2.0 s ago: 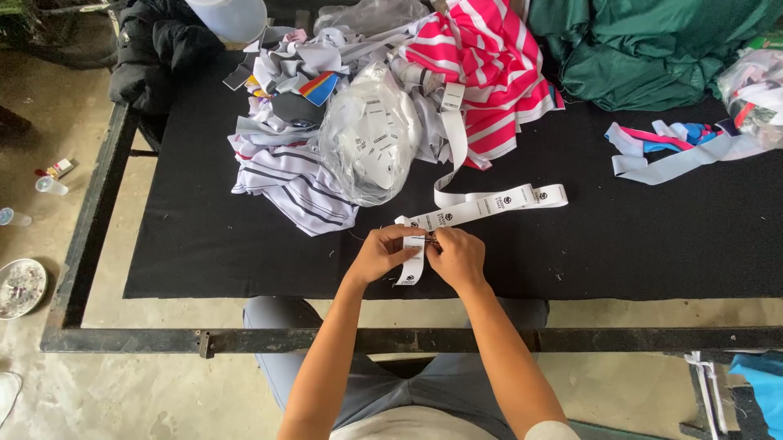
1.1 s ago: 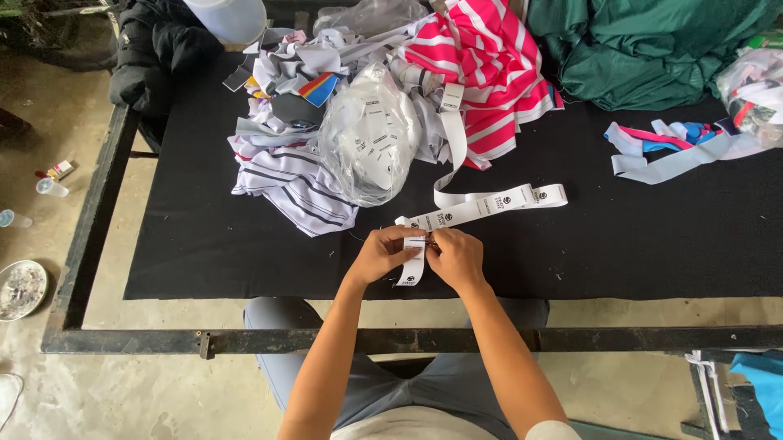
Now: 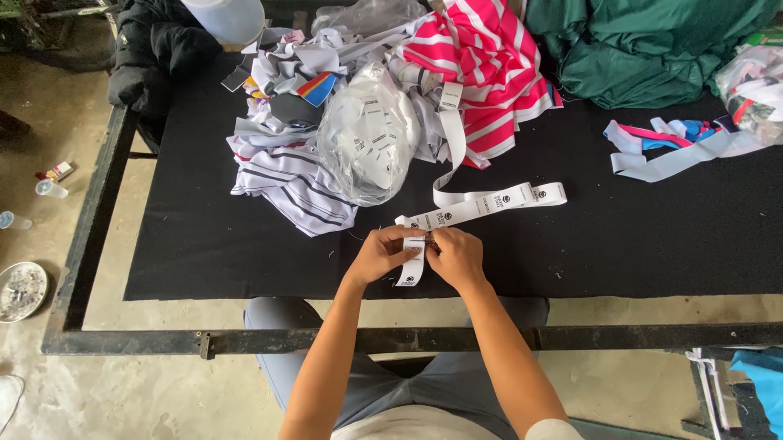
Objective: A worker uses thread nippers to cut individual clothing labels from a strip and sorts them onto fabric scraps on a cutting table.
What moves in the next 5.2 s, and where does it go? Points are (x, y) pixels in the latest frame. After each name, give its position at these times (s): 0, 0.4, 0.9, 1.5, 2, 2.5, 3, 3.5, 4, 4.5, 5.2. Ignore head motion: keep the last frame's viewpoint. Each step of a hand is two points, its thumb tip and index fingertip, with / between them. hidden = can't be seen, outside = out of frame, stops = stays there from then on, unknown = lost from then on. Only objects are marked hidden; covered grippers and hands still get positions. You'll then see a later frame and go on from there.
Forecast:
thread nippers: (429, 238) (428, 238) (429, 237) (427, 237) (427, 237) (427, 237) (426, 236) (426, 235) (426, 236) (425, 236) (459, 226)
right hand: (429, 243)/(438, 252) (429, 245)/(438, 250) (430, 244)/(438, 250) (431, 244)/(437, 250) (429, 243)/(436, 249) (431, 243)/(436, 249) (431, 243)/(435, 249) (431, 243)/(435, 248) (429, 241)/(435, 245) (428, 242)/(432, 246) (443, 231)/(432, 214)

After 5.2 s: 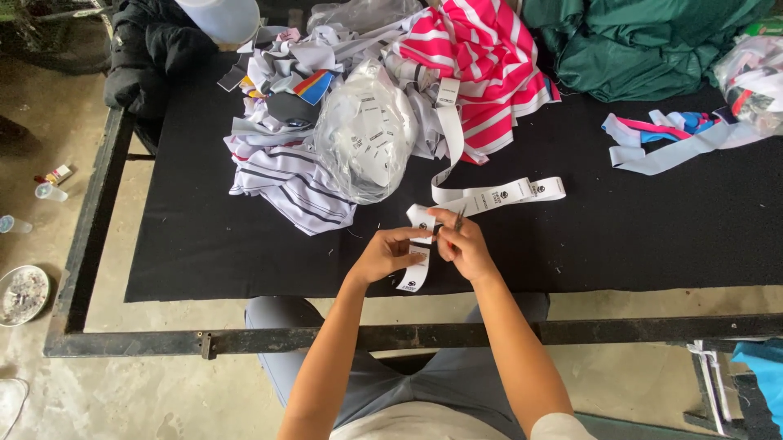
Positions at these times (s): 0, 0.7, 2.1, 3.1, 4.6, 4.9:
thread nippers: (458, 222) (433, 237) (422, 225) (431, 220) (419, 223) (419, 224)
white cut clothing label: (415, 269) (409, 247) (410, 240) stops
left hand: (418, 261)/(427, 236) (416, 238)/(403, 215) (409, 225)/(412, 222) stops
right hand: (442, 228)/(430, 211) (416, 240)/(417, 233) (424, 229)/(424, 221) (435, 222)/(433, 222) (424, 229)/(425, 221) (424, 229)/(426, 220)

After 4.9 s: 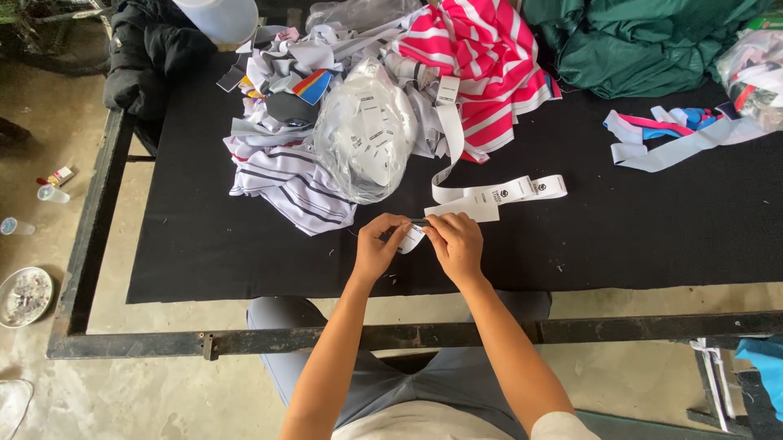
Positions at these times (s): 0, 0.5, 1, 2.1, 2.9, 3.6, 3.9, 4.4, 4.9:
thread nippers: (420, 222) (446, 212) (452, 210) (445, 244) (723, 84) (459, 251) (423, 270) (445, 254) (506, 233)
long white label strip: (478, 198) (478, 198) (478, 198) (445, 194) (499, 158) (479, 219) (461, 225) (466, 221) (483, 213)
white cut clothing label: (410, 238) (407, 232) (358, 125) (374, 156) stops
left hand: (409, 224)/(411, 223) (403, 219)/(406, 218) (361, 123)/(360, 110) (354, 220)/(392, 211) (338, 241)/(356, 233) (398, 253)/(396, 244) (409, 254)/(404, 243) (386, 237)/(392, 231) (390, 211)/(391, 210)
right hand: (424, 227)/(426, 219) (451, 215)/(445, 214) (460, 212)/(452, 212) (422, 240)/(434, 202) (666, 47)/(689, 5) (449, 235)/(454, 222) (416, 261)/(409, 237) (434, 246)/(431, 243) (496, 221)/(510, 208)

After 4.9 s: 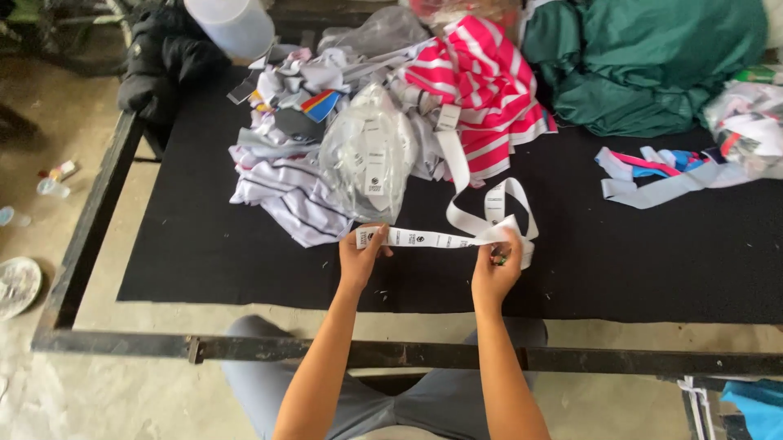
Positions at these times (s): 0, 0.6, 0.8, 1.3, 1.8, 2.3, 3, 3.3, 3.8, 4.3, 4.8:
thread nippers: (498, 257) (446, 240) (445, 245) (418, 268) (444, 261) (462, 249) (461, 248) (465, 244) (427, 263) (436, 243) (441, 243)
long white label strip: (477, 236) (474, 225) (472, 223) (470, 223) (468, 223) (468, 223) (468, 222) (468, 221) (462, 220) stops
left hand: (387, 228)/(389, 227) (399, 242)/(398, 238) (398, 241)/(395, 238) (404, 242)/(398, 241) (414, 256)/(412, 254) (410, 257)/(409, 260) (421, 265)/(415, 262) (413, 260)/(407, 267) (385, 233)/(386, 218) (396, 244)/(390, 220) (398, 244)/(400, 234)
right hand: (490, 245)/(503, 233) (418, 245)/(419, 213) (427, 239)/(427, 223) (400, 263)/(401, 231) (431, 248)/(433, 218) (437, 245)/(437, 216) (440, 249)/(422, 219) (440, 242)/(444, 211) (401, 262)/(403, 257) (430, 240)/(428, 240) (428, 243)/(432, 237)

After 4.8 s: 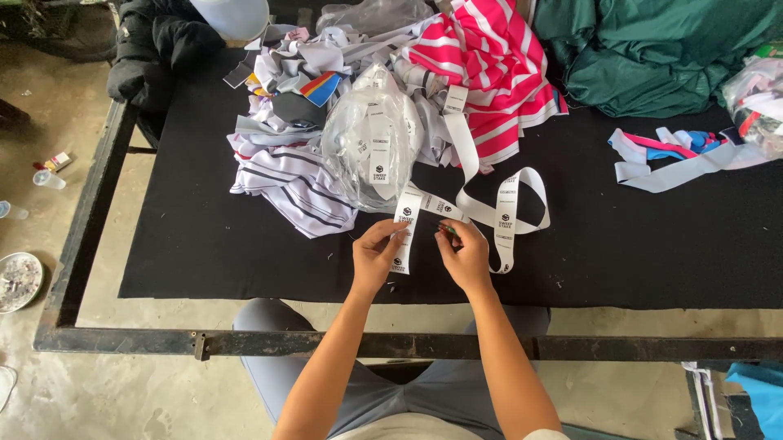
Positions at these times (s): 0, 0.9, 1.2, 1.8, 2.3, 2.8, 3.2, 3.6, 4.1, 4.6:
thread nippers: (449, 232) (433, 238) stops
right hand: (436, 233)/(440, 226) (432, 238)/(436, 239) stops

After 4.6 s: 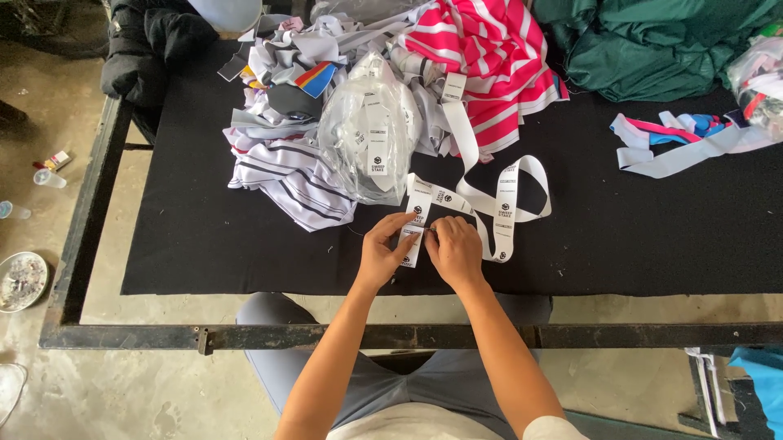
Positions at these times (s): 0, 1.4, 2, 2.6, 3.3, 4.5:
thread nippers: (428, 229) (428, 228) (427, 228) (438, 233) (568, 137) (455, 205)
long white label strip: (467, 200) (467, 200) (467, 201) (467, 199) (478, 175) (453, 178)
white cut clothing label: (409, 247) (411, 247) (412, 247) (408, 245) (401, 261) (373, 109)
left hand: (415, 236)/(414, 215) (418, 238)/(417, 216) (418, 239)/(417, 217) (413, 236)/(411, 212) (406, 241)/(415, 237) (378, 133)/(363, 135)
right hand: (431, 232)/(435, 230) (431, 234)/(434, 232) (431, 235)/(434, 233) (434, 230)/(440, 234) (504, 133)/(512, 111) (447, 205)/(456, 185)

